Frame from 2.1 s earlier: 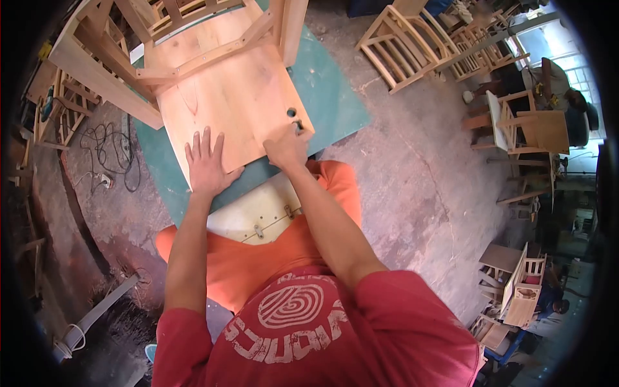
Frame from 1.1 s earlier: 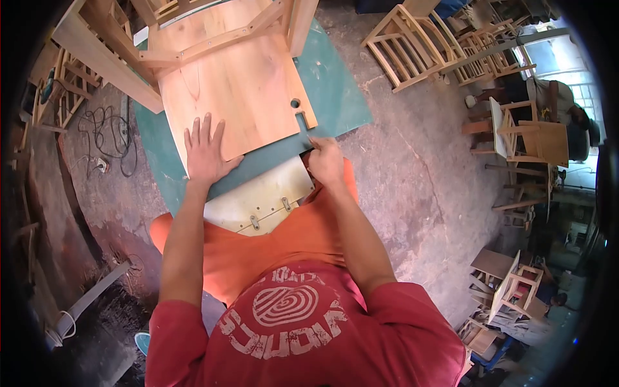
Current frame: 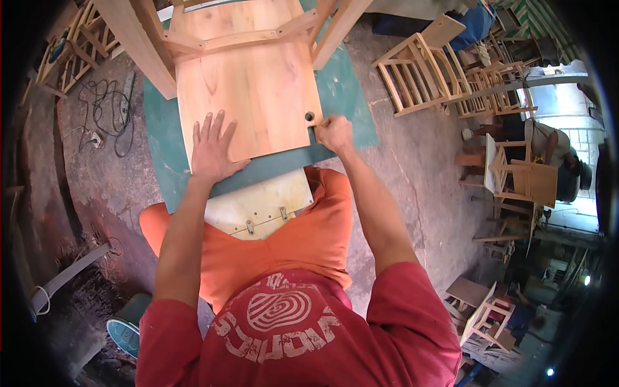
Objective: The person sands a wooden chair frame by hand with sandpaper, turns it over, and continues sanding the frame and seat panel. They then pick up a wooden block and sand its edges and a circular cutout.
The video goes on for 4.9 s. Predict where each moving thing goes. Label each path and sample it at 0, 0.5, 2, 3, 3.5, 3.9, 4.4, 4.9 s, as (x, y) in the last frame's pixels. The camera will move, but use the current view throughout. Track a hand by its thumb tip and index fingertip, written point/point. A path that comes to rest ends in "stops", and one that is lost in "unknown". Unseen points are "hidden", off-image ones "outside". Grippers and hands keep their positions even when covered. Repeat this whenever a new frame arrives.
wooden chair with writing panel: (234, 53) (234, 53) (234, 53) (234, 53) (234, 53) outside hidden hidden
right hand: (320, 127)/(325, 129) (319, 127)/(324, 128) (274, 153)/(304, 110) (280, 150)/(312, 106) (273, 152)/(309, 104) (239, 170)/(278, 122) (343, 262)/(384, 212) unknown

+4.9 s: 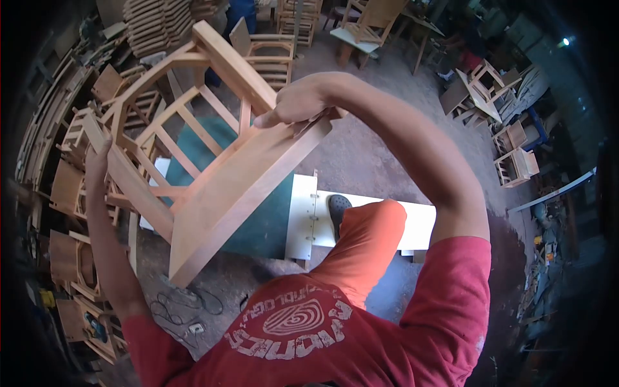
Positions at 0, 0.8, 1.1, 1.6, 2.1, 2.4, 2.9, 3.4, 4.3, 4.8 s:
wooden chair with writing panel: (208, 150) (200, 127) (198, 133) stops
round sandpaper disc with holes: hidden (287, 58) (272, 77) (261, 53) (248, 59) (248, 55) (253, 51) (245, 53) (249, 53) (251, 61)
left hand: (106, 138)/(105, 142) (164, 105)/(131, 106) (166, 120)/(130, 119) (164, 115)/(132, 120) (164, 112)/(131, 120) (162, 117)/(132, 117) (166, 113)/(132, 120) (165, 119)/(133, 117) (162, 116)/(131, 115) (158, 111)/(131, 114)
right hand: (253, 124)/(297, 129) (289, 58)/(289, 55) (262, 83)/(272, 80) (254, 47)/(270, 47) (239, 60)/(259, 52) (245, 62)/(259, 52) (253, 47)/(264, 38) (241, 59)/(253, 52) (247, 54)/(260, 49) (246, 57)/(261, 49)

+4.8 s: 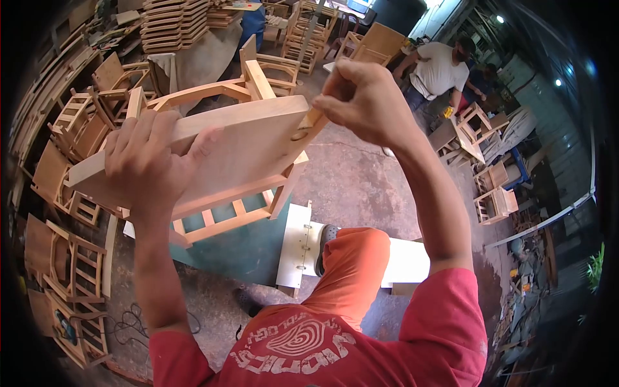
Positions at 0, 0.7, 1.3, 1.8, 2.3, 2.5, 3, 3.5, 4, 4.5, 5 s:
wooden chair with writing panel: (221, 155) (220, 153) (232, 155) (246, 157) (286, 132) (288, 113) (275, 138) (250, 134) (234, 136) (178, 143) (221, 143)
round sandpaper disc with holes: (320, 101) (338, 110) (315, 122) (305, 134) (306, 133) (304, 134) (308, 133) (311, 158) (300, 140) (302, 140) (296, 146)
left hand: (210, 128)/(174, 122) (210, 128)/(173, 123) (213, 129)/(176, 122) (206, 137)/(175, 122) (272, 137)/(260, 116) (271, 137)/(255, 121) (272, 135)/(261, 118) (266, 131)/(261, 105) (256, 135)/(255, 105) (263, 131)/(240, 115) (258, 134)/(255, 111)
right hand: (316, 95)/(331, 91) (338, 119)/(347, 112) (313, 128)/(320, 121) (302, 143)/(314, 122) (300, 148)/(315, 116) (301, 150)/(302, 117) (310, 138)/(303, 105) (305, 167)/(311, 128) (301, 151)/(302, 117) (301, 145)/(300, 133) (297, 156)/(300, 117)

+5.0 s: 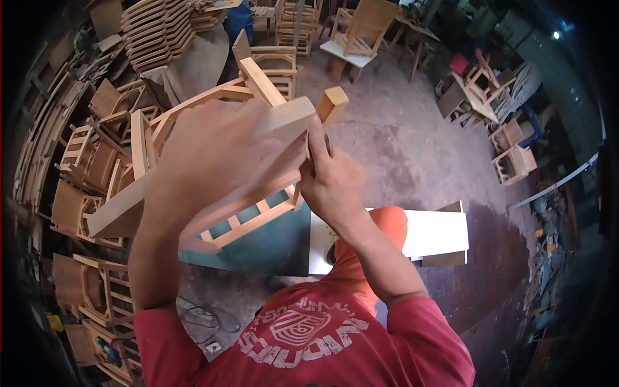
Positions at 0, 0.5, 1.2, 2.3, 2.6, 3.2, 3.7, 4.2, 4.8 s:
wooden chair with writing panel: (232, 164) (257, 152) (258, 155) (269, 160) (264, 160) (255, 158) (257, 157) (261, 160) (256, 158)
round sandpaper disc with holes: (309, 147) (303, 150) (303, 156) (326, 132) (325, 135) (324, 142) (331, 142) (329, 145) (336, 162)
right hand: (313, 156)/(308, 117) (305, 159)/(309, 122) (309, 161)/(311, 132) (318, 127)/(324, 148) (315, 129)/(319, 149) (315, 132)/(316, 153) (320, 125)/(328, 149) (322, 130)/(324, 155) (320, 152)/(328, 173)

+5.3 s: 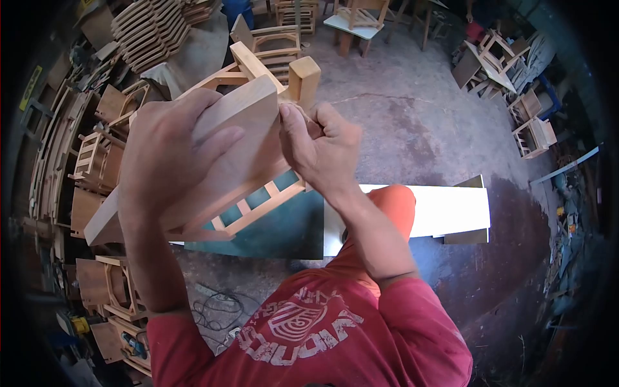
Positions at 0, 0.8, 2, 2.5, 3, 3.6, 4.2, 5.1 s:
wooden chair with writing panel: (215, 150) (215, 154) (212, 158) (212, 158) (216, 158) (213, 159) (206, 160) (212, 167)
round sandpaper disc with holes: (301, 115) (300, 117) (302, 118) (302, 130) (286, 142) (295, 126) (295, 125) (291, 120)
right hand: (289, 106)/(303, 126) (286, 102)/(302, 120) (290, 107)/(308, 132) (299, 139)/(306, 130) (294, 150)/(285, 124) (283, 140)/(275, 130) (281, 142)/(280, 139) (306, 132)/(301, 118)

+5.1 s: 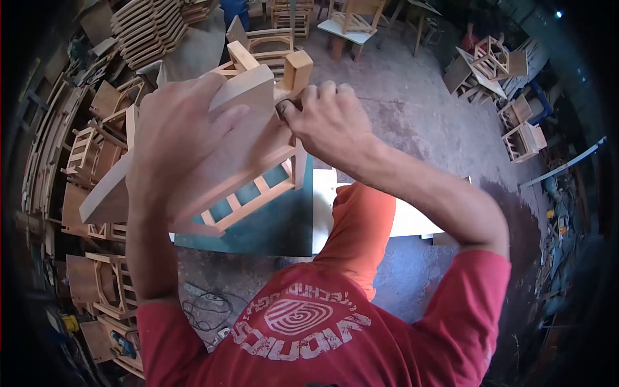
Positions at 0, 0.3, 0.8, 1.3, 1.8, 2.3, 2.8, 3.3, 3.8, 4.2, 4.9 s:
round sandpaper disc with holes: (285, 107) (288, 116) (313, 192) (292, 210) (288, 205) (298, 210) (298, 240) (287, 247) (286, 244) (281, 250) (257, 247)
left hand: (239, 106)/(217, 91) (237, 106)/(217, 85) (257, 161)/(249, 143) (289, 215)/(286, 207) (284, 212)/(282, 211) (293, 229)/(286, 226) (302, 256)/(292, 227) (278, 250)/(274, 233) (274, 245)/(272, 232) (276, 255)/(271, 238) (256, 256)/(250, 237)
right hand: (299, 119)/(294, 106) (272, 138)/(268, 124) (326, 183)/(296, 174) (300, 187)/(290, 192) (296, 207)/(296, 190) (297, 224)/(304, 199) (302, 244)/(303, 212) (303, 239)/(292, 233) (296, 255)/(290, 205) (288, 261)/(279, 247) (271, 256)/(259, 250)

